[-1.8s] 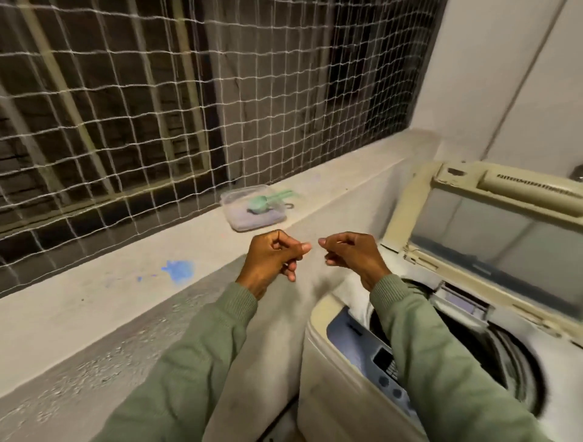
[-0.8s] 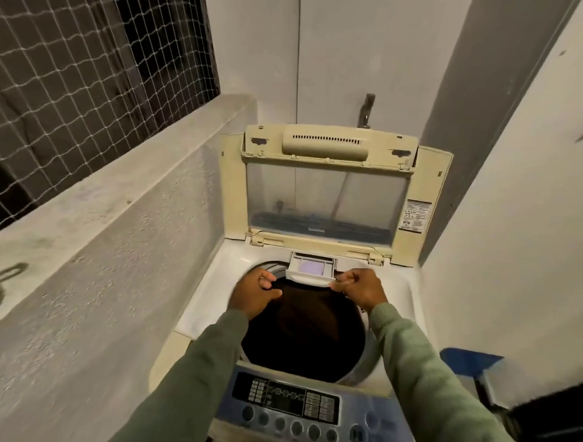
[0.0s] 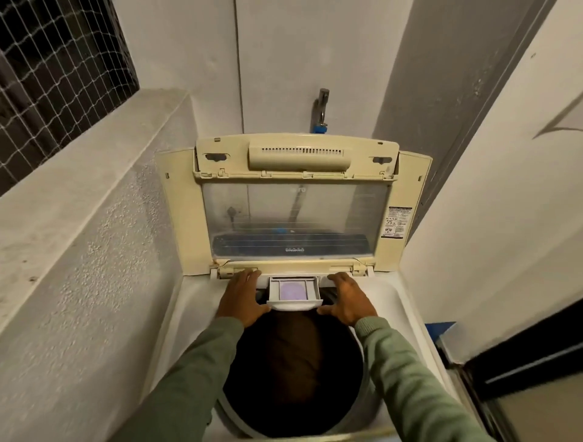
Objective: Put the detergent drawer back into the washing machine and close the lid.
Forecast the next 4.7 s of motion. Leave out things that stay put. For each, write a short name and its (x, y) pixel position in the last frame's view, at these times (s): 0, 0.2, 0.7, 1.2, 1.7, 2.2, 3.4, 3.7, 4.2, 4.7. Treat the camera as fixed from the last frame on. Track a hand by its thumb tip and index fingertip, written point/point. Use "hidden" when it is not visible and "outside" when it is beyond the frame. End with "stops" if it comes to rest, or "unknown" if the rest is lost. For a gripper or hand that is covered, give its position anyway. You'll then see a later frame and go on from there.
left hand: (272, 306)/(258, 269) (275, 305)/(261, 266) (274, 303)/(264, 267) (272, 300)/(264, 270) (267, 306)/(262, 280) (265, 287)/(263, 270) (261, 295)/(262, 275) (263, 294)/(262, 275) (259, 296)/(263, 271) (260, 304)/(260, 275)
right hand: (317, 312)/(329, 276) (310, 308)/(321, 269) (314, 309)/(319, 271) (316, 304)/(320, 274) (316, 296)/(320, 274) (315, 292)/(320, 276) (315, 282)/(321, 274) (315, 283)/(320, 275) (324, 293)/(319, 275) (327, 300)/(320, 270)

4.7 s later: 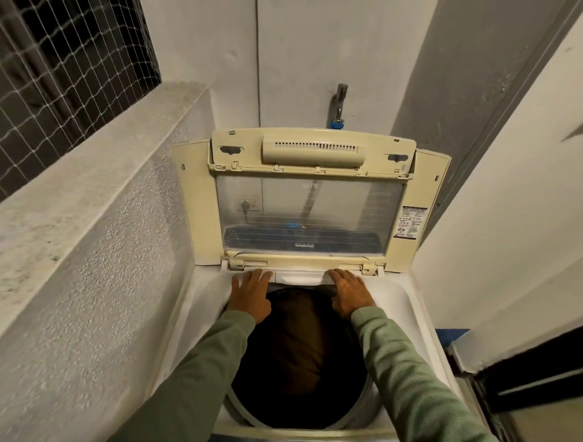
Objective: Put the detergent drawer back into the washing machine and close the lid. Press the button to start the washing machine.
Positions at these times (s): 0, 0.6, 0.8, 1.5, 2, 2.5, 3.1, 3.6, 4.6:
washing machine lid with window: (308, 202) (308, 202) (308, 202) (308, 203) (311, 210) (312, 251) (307, 319) (304, 320) (304, 329)
left hand: (267, 297)/(269, 268) (275, 223)/(265, 229) (279, 183)/(267, 171) (289, 133)/(269, 130) (287, 146)/(260, 149) (302, 270)/(267, 252) (285, 435)/(259, 418) (261, 417)/(262, 404) (257, 430)/(254, 378)
right hand: (335, 297)/(329, 267) (327, 238)/(333, 242) (338, 192)/(340, 192) (340, 128)/(355, 142) (342, 153)/(353, 164) (354, 276)/(364, 267) (340, 439)/(362, 425) (342, 423)/(343, 409) (341, 430)/(365, 373)

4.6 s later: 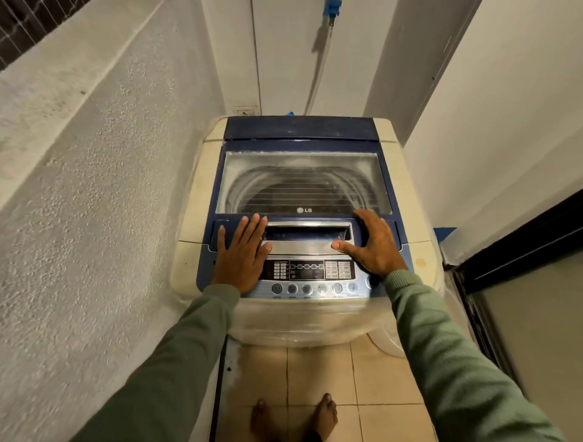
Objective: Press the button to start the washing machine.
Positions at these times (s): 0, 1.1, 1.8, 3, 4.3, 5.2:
left hand: (267, 243)/(262, 217) (256, 248)/(249, 225) (256, 247)/(248, 225) (260, 251)/(250, 227) (282, 289)/(254, 222) (299, 293)/(257, 224)
right hand: (333, 243)/(354, 213) (384, 262)/(389, 225) (381, 263)/(386, 225) (384, 241)/(386, 221) (371, 248)/(386, 223) (371, 246)/(386, 222)

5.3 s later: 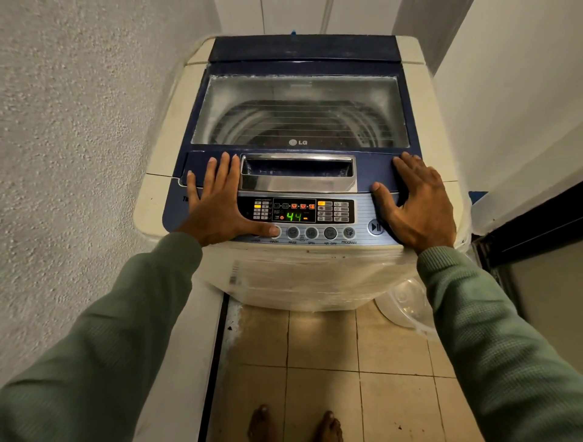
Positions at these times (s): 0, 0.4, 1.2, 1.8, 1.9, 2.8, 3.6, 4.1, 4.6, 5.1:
left hand: (278, 234)/(237, 154) (284, 234)/(238, 154) (268, 189)/(238, 158) (265, 187)/(237, 157) (264, 187)/(237, 157) (240, 181)/(234, 154) stops
right hand: (376, 183)/(399, 156) (376, 183)/(400, 156) (368, 210)/(391, 156) (369, 224)/(390, 157) (370, 223)/(391, 157) (395, 181)/(395, 155) stops

